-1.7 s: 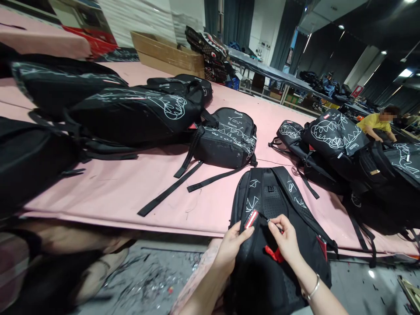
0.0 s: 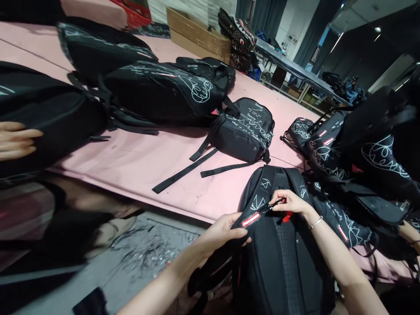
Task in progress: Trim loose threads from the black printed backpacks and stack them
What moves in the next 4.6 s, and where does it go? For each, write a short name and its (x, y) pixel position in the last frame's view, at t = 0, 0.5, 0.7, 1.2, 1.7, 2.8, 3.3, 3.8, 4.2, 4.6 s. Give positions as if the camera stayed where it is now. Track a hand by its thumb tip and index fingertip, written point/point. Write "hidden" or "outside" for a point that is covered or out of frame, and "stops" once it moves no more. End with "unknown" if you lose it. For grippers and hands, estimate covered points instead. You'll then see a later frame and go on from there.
black printed backpack: (279, 245) (272, 247) (269, 247) (264, 249) (259, 245) (252, 246) (253, 251) (258, 239) (245, 242) (257, 274)
thread snips with red ribbon: (274, 204) (265, 205) (260, 207) (255, 210) (252, 200) (243, 209) (244, 219) (306, 228) (301, 246) (308, 236)
left hand: (250, 232)/(253, 229) (245, 234)/(248, 229) (244, 235)/(247, 228) (245, 235)/(243, 228) (223, 212)/(226, 222) (228, 214)/(226, 224) (225, 214)/(229, 220) (180, 236)/(179, 226) unknown
right hand: (272, 210)/(272, 206) (263, 213)/(263, 208) (259, 215)/(259, 209) (249, 220)/(250, 214) (256, 200)/(255, 196) (242, 214)/(239, 210) (243, 222)/(242, 219) (306, 225)/(305, 223) (296, 252)/(296, 253) (302, 242)/(298, 245)

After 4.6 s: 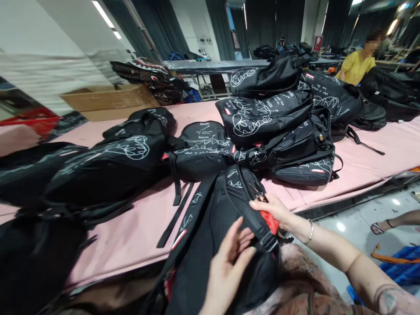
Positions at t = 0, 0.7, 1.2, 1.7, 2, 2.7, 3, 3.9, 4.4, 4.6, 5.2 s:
black printed backpack: (223, 245) (214, 250) (210, 254) (209, 252) (212, 248) (209, 250) (210, 252) (215, 246) (216, 245) (215, 246) (212, 246)
thread snips with red ribbon: (261, 197) (254, 227) (254, 238) (260, 225) (261, 248) (260, 233) (263, 234) (269, 256) (266, 250) (266, 226) (259, 234)
left hand: (250, 247)/(240, 225) (253, 260)/(249, 253) (232, 254)/(234, 261) (225, 258)/(233, 258) (243, 255)/(244, 245) (232, 250)/(237, 246) (242, 251)/(244, 248) (221, 243)/(234, 256) (235, 229)/(233, 240) (236, 231)/(235, 240) (241, 229)/(242, 237)
right hand: (252, 204)/(260, 207) (243, 239)/(254, 242) (258, 238)/(258, 235) (260, 233)/(260, 230) (249, 267)/(252, 254) (264, 233)/(263, 229) (265, 236)/(266, 230) (259, 262)/(260, 254) (264, 253)/(259, 245) (270, 230)/(267, 226) (263, 236)/(261, 231)

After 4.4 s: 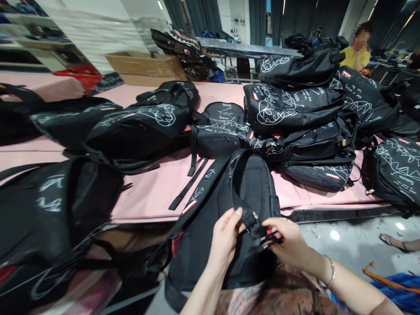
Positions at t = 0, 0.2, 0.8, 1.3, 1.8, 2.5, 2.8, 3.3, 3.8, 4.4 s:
thread snips with red ribbon: (271, 237) (275, 215) (268, 221) (277, 217) (279, 233) (278, 208) (275, 205) (274, 217) (280, 220) (275, 220)
left hand: (246, 210)/(242, 220) (248, 212)/(244, 220) (252, 212)/(250, 219) (247, 210)/(245, 216) (243, 210)/(244, 209) (263, 225)/(263, 225) (255, 222)/(254, 225) (257, 222)/(255, 225) (256, 222)/(251, 217) (258, 224)/(257, 217)
right hand: (268, 240)/(265, 231) (278, 220)/(276, 215) (271, 223)/(269, 219) (272, 224)/(269, 217) (265, 228)/(270, 234) (262, 213)/(265, 219) (276, 207)/(273, 208) (272, 219)/(275, 220) (280, 222)/(278, 218) (276, 224)/(274, 217)

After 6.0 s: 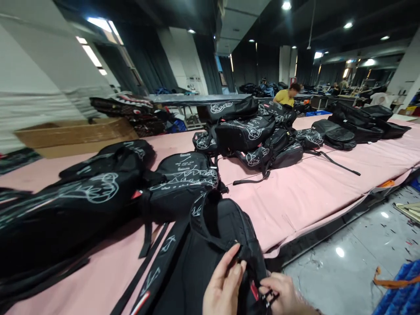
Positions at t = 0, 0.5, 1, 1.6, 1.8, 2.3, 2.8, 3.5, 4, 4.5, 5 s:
black printed backpack: (203, 258) (238, 223) (211, 252) (203, 289) (205, 289) (204, 283) (199, 291) (196, 302) outside (195, 291) (207, 225)
thread snips with red ribbon: (266, 298) (277, 244) (285, 272) (278, 265) (279, 263) (282, 246) (269, 246) (267, 261) outside (263, 227) (284, 218)
right hand: (261, 295)/(261, 300) (265, 257)/(276, 260) (278, 280)/(281, 277) (277, 269)/(274, 266) (278, 266)/(277, 265) (272, 252)/(271, 254) (269, 251)/(266, 244) (273, 261)/(271, 261) outside (257, 227)/(253, 230) (274, 217)/(269, 205)

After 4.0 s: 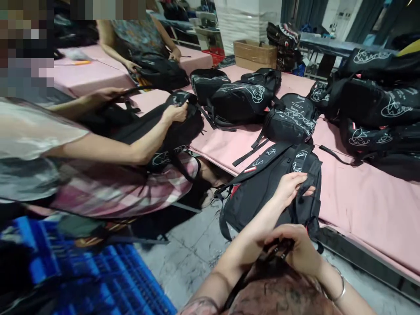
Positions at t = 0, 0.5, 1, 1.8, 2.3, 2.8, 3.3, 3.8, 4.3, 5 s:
black printed backpack: (272, 192) (275, 186) (315, 157) (347, 166) (375, 169) (343, 160) (328, 158) (325, 154) (326, 155) (329, 155)
thread snips with red ribbon: (283, 248) (336, 198) (384, 214) (372, 223) (394, 172) (406, 191) (391, 200) (362, 225) (356, 218) (360, 217)
right hand: (275, 253)/(266, 252) (334, 194)/(323, 191) (376, 204)/(373, 189) (369, 214)/(361, 207) (393, 180)/(391, 177) (414, 188)/(396, 189) (396, 208)/(378, 199) (370, 231)/(356, 234) (364, 222)/(348, 226) (371, 221)/(353, 226)

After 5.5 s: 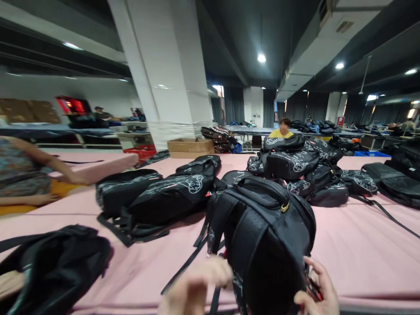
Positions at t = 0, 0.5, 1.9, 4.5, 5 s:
black printed backpack: (262, 241) (285, 232) (292, 233) (149, 171) (149, 171)
thread snips with red ribbon: (311, 284) (333, 200) (270, 222) hidden hidden
black printed backpack: (292, 164) (292, 164) (292, 164) (285, 165) (284, 185)
left hand: (192, 273)/(216, 277) (255, 266)/(260, 253) (253, 208)/(252, 214) unknown
right hand: (293, 289)/(301, 262) (325, 196)/(325, 195) (278, 227)/(277, 225) (281, 164)/(281, 161) (288, 193)/(284, 188)

